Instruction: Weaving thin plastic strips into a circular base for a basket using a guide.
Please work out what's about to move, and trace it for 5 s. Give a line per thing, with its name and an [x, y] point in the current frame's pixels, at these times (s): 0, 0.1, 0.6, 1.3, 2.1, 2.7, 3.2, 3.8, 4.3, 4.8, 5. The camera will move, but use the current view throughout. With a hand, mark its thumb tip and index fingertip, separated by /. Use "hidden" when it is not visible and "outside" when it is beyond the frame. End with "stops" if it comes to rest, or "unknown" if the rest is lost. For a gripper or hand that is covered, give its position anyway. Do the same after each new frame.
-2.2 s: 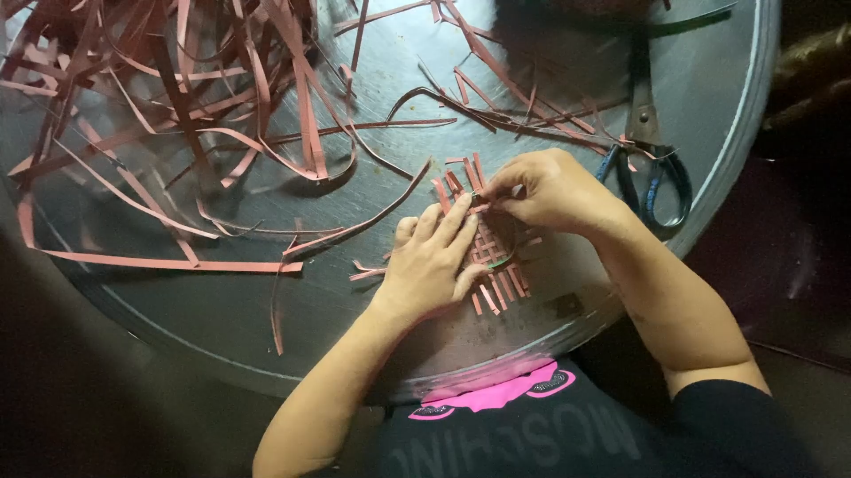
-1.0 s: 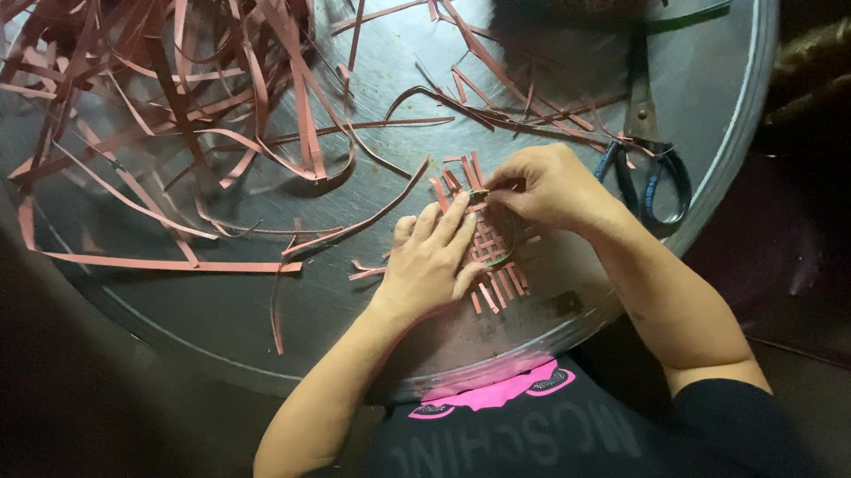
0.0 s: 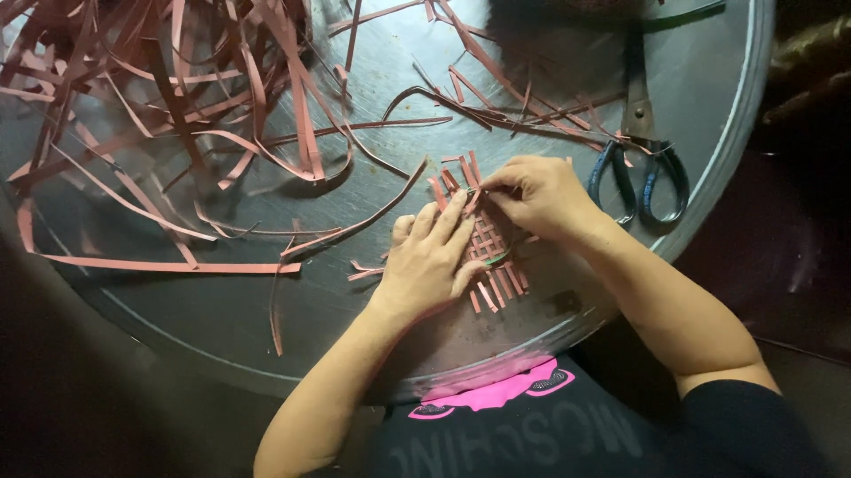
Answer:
woven pink strip lattice: [483, 243] [483, 243] [481, 243] [485, 244] [482, 247] [473, 237] [467, 176] [428, 206] [426, 207] [419, 205] [417, 206]
green plastic guide ring: [481, 230] [481, 230] [481, 230] [482, 230] [479, 231] [468, 218] [527, 173] [441, 190] [422, 209] [418, 203] [425, 206]
left hand: [486, 265]/[469, 217] [486, 265]/[469, 217] [484, 265]/[470, 216] [482, 266]/[471, 217] [484, 265]/[470, 221] [442, 223]/[414, 188] [364, 201]/[347, 200] [407, 209]/[414, 202] [411, 230]/[401, 210] [405, 216]/[407, 196] [398, 213]/[401, 201]
right hand: [491, 194]/[483, 187] [491, 194]/[483, 190] [482, 193]/[487, 191] [486, 193]/[487, 191] [479, 192]/[483, 188] [490, 182]/[485, 175] [522, 127]/[521, 112] [468, 138]/[458, 122] [444, 159]/[439, 156] [440, 156]/[440, 154] [452, 170]/[456, 127]

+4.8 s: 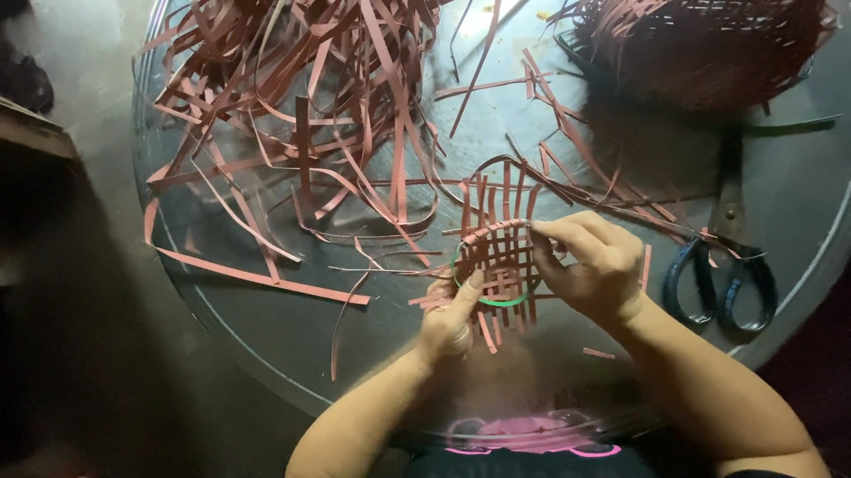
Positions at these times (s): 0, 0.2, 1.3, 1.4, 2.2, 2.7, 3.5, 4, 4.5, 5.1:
woven pink strip lattice: [497, 263] [496, 264] [503, 265] [492, 257] [508, 249] [517, 261] [509, 271] [522, 295] [517, 284] [510, 279]
green plastic guide ring: [500, 263] [504, 266] [507, 270] [496, 263] hidden hidden [501, 274] [509, 278] [516, 282] [522, 277]
left hand: [483, 271]/[486, 252] [477, 267]/[482, 257] [502, 269]/[506, 253] [488, 264]/[501, 251] [490, 268]/[511, 254] [496, 347]/[444, 215] [490, 283]/[478, 252] [507, 308]/[510, 284] [504, 290]/[501, 276] [494, 285]/[491, 260]
right hand: [532, 226]/[534, 226] [541, 241]/[552, 203] [519, 251]/[514, 230] [534, 235]/[550, 184] [521, 276]/[511, 257] [550, 272]/[547, 263] [538, 268]/[531, 257] [543, 292]/[536, 283] [539, 284]/[526, 264] [567, 275]/[537, 250]

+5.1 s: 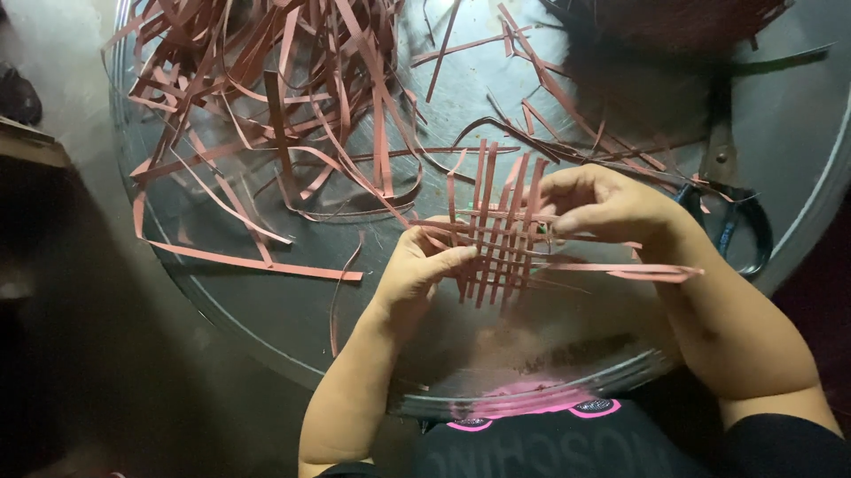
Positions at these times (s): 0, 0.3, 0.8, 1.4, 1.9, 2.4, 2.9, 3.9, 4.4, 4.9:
woven pink strip lattice: [497, 243] [501, 245] [499, 243] [490, 225] [488, 226] [509, 237] [508, 239] [489, 222] [481, 230] [479, 231]
green plastic guide ring: [509, 240] [506, 243] [551, 189] [499, 215] [493, 219] [516, 239] [518, 238] [490, 219] [482, 229] [479, 230]
left hand: [481, 251]/[478, 226] [485, 252]/[481, 205] [479, 248]/[487, 223] [467, 224]/[466, 214] [469, 219]/[464, 207] [491, 239]/[489, 220] [494, 239]/[494, 223] [471, 236]/[461, 206] [467, 242]/[456, 199] [465, 231]/[458, 207]
right hand: [554, 233]/[522, 211] [540, 244]/[526, 226] [582, 178]/[561, 159] [532, 185]/[525, 172] [527, 195]/[526, 184] [539, 232]/[521, 196] [547, 201]/[546, 137] [480, 266]/[506, 169] [477, 270]/[491, 186] [466, 271]/[489, 189]

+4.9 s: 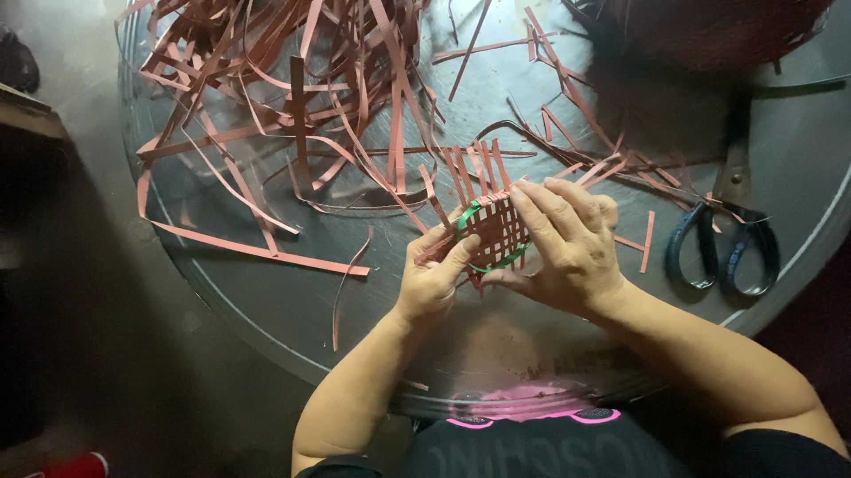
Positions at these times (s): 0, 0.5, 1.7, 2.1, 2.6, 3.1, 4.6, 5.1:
woven pink strip lattice: [495, 234] [511, 247] [529, 284] [529, 285] [533, 279] [523, 298] [523, 270] [521, 268]
green plastic guide ring: [495, 232] [512, 246] [530, 285] [531, 284] [532, 283] [526, 293] [526, 271] [525, 270]
left hand: [479, 232]/[473, 208] [495, 237]/[497, 215] [528, 275]/[532, 246] [528, 273]/[531, 248] [532, 269]/[536, 239] [531, 282]/[540, 254] [513, 261]/[516, 231] [508, 267]/[512, 229]
right hand: [478, 273]/[509, 192] [525, 226]/[530, 195] [516, 212]/[510, 192] [501, 231]/[491, 221] [514, 225]/[509, 209] [529, 261]/[524, 241] [568, 266]/[569, 239] [568, 260]/[567, 243]

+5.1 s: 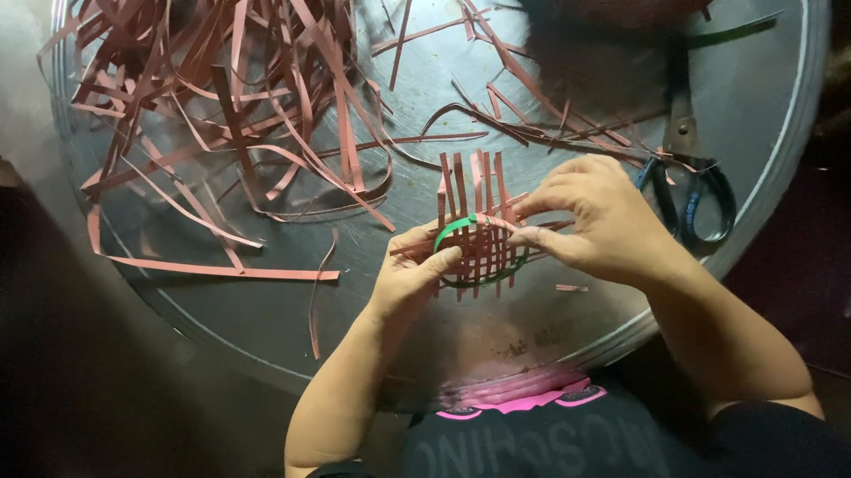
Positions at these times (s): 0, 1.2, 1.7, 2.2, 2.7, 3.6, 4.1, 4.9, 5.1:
green plastic guide ring: [480, 251] [467, 240] [473, 242] [467, 251] [463, 252] [469, 250] [468, 245] [474, 250] [474, 249]
left hand: [463, 250]/[463, 212] [441, 214]/[441, 204] [459, 222]/[457, 206] [443, 214]/[447, 208] [448, 220]/[446, 209] [448, 228]/[448, 217] [450, 231]/[446, 217] [452, 235]/[450, 220] [454, 236]/[452, 220]
right hand: [519, 235]/[516, 218] [509, 231]/[506, 227] [513, 219]/[509, 225] [525, 242]/[511, 249] [492, 232]/[490, 233] [493, 224]/[487, 228] [494, 224]/[491, 226] [501, 225]/[506, 225] [502, 224]/[508, 224]

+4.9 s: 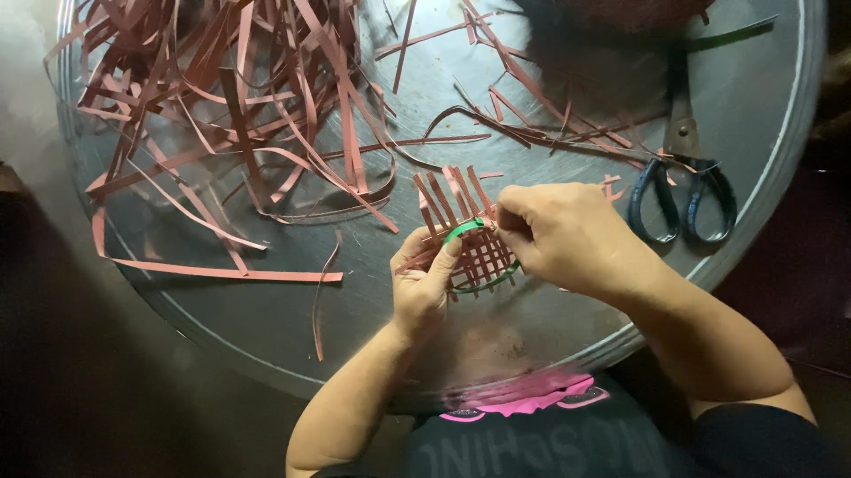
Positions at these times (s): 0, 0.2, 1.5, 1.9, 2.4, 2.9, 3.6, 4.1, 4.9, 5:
green plastic guide ring: [480, 255] [480, 254] [475, 258] [473, 257] [478, 257] [483, 260] [515, 258] [531, 250] [539, 250] [540, 250]
left hand: [458, 241]/[456, 225] [460, 241]/[458, 225] [443, 226]/[446, 220] [449, 233]/[445, 219] [456, 239]/[451, 217] [441, 227]/[453, 214] [446, 233]/[455, 218] [478, 243]/[466, 216] stops
right hand: [507, 230]/[512, 230] [508, 229]/[514, 229] [505, 222]/[500, 223] [501, 226]/[499, 230] [503, 227]/[495, 228] [508, 231]/[507, 233] [512, 234]/[514, 234] [513, 233]/[512, 238] [517, 232]/[519, 248] [514, 231]/[517, 247]

